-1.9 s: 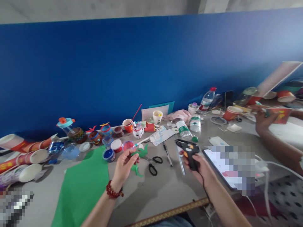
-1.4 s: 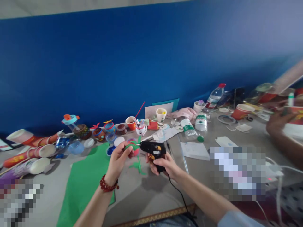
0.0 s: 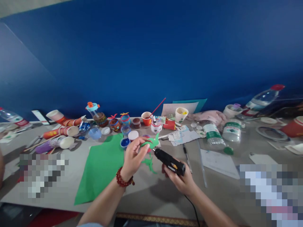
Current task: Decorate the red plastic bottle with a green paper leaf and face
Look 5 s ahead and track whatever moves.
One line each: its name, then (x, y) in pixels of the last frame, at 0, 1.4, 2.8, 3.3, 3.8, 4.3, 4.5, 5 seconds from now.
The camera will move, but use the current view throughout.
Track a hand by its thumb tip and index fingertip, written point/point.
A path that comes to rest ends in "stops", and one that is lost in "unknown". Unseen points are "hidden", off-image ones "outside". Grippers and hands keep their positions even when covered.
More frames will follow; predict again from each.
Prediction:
black hot glue gun: (169, 162) (169, 161) (172, 155) stops
green paper leaf: (152, 143) (153, 142) (175, 168) (176, 169) (175, 172) stops
left hand: (150, 144)/(151, 146) (150, 144)/(150, 146) (168, 177)/(170, 180) (170, 178)/(173, 181) (173, 181)/(171, 176) (171, 184)/(172, 174) (169, 183)/(172, 173) (167, 187)/(169, 182)
right hand: (165, 168)/(164, 171) (166, 167)/(166, 171) (172, 164)/(169, 165) (172, 165)/(170, 168) (171, 163)/(168, 162) (170, 165)/(169, 165) (170, 165)/(168, 167) (171, 164)/(167, 164)

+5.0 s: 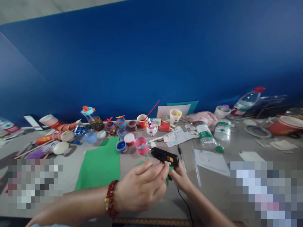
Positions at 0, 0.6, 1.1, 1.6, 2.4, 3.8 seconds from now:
green paper leaf: (169, 173) (136, 138) (148, 146) (148, 146) (148, 147) (143, 142)
left hand: (161, 187)/(163, 182) (131, 142)/(132, 141) (142, 147)/(144, 150) (143, 147)/(145, 150) (143, 147)/(144, 151) (139, 143)/(138, 147)
right hand: (165, 164)/(162, 165) (162, 166)/(162, 175) (163, 166)/(162, 175) (162, 168)/(163, 176) (162, 169)/(164, 174) (157, 163)/(156, 164)

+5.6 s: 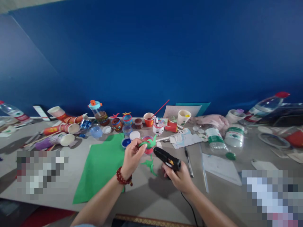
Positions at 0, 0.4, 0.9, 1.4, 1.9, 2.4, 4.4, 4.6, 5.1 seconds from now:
black hot glue gun: (168, 159) (169, 159) (169, 158) (171, 158) (171, 158) (172, 159) (170, 159) (173, 155) (219, 170)
left hand: (146, 144)/(145, 147) (146, 144)/(144, 148) (146, 144)/(145, 147) (146, 144)/(144, 148) (147, 144)/(144, 148) (147, 145)/(144, 149) (145, 145)/(144, 148) (144, 145)/(142, 147) (141, 143)/(137, 144)

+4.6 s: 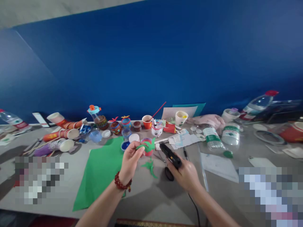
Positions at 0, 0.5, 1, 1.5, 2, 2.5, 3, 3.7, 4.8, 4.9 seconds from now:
black hot glue gun: (171, 156) (217, 168) (216, 171) (215, 175) stops
green paper leaf: (148, 146) (144, 143) (146, 146) (150, 152) (157, 135) (159, 134) (160, 138) (158, 141) stops
red painted plastic bottle: (147, 149) (147, 149) (147, 149) (147, 149) (147, 147) (157, 158) (158, 161) (156, 159) stops
left hand: (143, 147)/(141, 149) (139, 145)/(136, 146) (142, 147)/(140, 149) (146, 151)/(144, 151) (150, 153)/(142, 139) (159, 165)/(152, 140) (161, 172)/(155, 142) (161, 173)/(154, 144) stops
right hand: (169, 160)/(170, 155) (217, 173)/(218, 167) (208, 172)/(209, 167) (154, 150)/(157, 152) (163, 136)/(165, 139) (166, 136)/(167, 138) (167, 141)/(169, 143) (165, 143)/(168, 146) (163, 144)/(164, 145) (164, 144)/(164, 144)

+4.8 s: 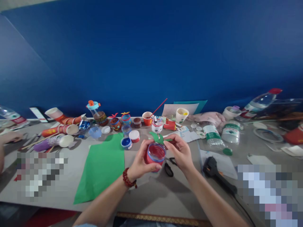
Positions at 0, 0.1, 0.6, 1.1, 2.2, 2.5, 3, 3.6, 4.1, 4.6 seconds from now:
green paper leaf: (157, 138) (157, 138) (156, 138) (154, 137) (151, 134) (151, 134) (151, 133) (150, 133) (146, 132) (145, 131)
red painted plastic bottle: (156, 156) (156, 156) (155, 155) (153, 152) (151, 148) (150, 148) (150, 147) (150, 146) (146, 143) (146, 142)
left hand: (161, 168)/(154, 142) (161, 168)/(153, 142) (161, 169)/(154, 143) (159, 162)/(151, 141) (157, 154)/(148, 139) (156, 151)/(148, 139) (155, 151)/(148, 139) (155, 149)/(148, 139) (152, 146)/(144, 136) (150, 147)/(144, 136)
right hand: (164, 141)/(165, 142) (164, 141)/(165, 141) (164, 142)/(164, 141) (163, 144)/(163, 139) (156, 148)/(159, 133) (153, 149)/(157, 133) (153, 149)/(158, 132) (153, 147)/(158, 133) (154, 145)/(156, 134) (158, 151)/(157, 148)

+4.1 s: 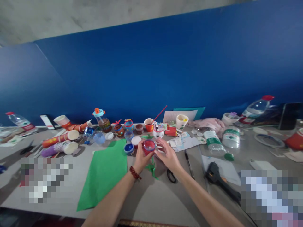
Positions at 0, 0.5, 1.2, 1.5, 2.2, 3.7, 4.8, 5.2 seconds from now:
small white paper piece: hidden hidden (160, 149) (160, 149) (160, 149) (161, 169) (159, 177) (160, 178)
black and clear pen: (189, 165) (189, 165) (189, 165) (189, 165) (189, 165) (189, 165) (189, 165) (187, 157)
left hand: (154, 151)/(146, 141) (153, 153)/(146, 141) (154, 153)/(147, 141) (155, 154)/(147, 140) (152, 172)/(155, 171) (160, 171)/(157, 169) (156, 183)/(157, 175) (156, 185)/(159, 177)
right hand: (156, 150)/(157, 139) (160, 156)/(159, 153) (175, 167)/(169, 164) (172, 163)/(168, 164) (162, 151)/(162, 147) (161, 166)/(161, 167) (175, 164)/(175, 165) (189, 163)/(184, 157)

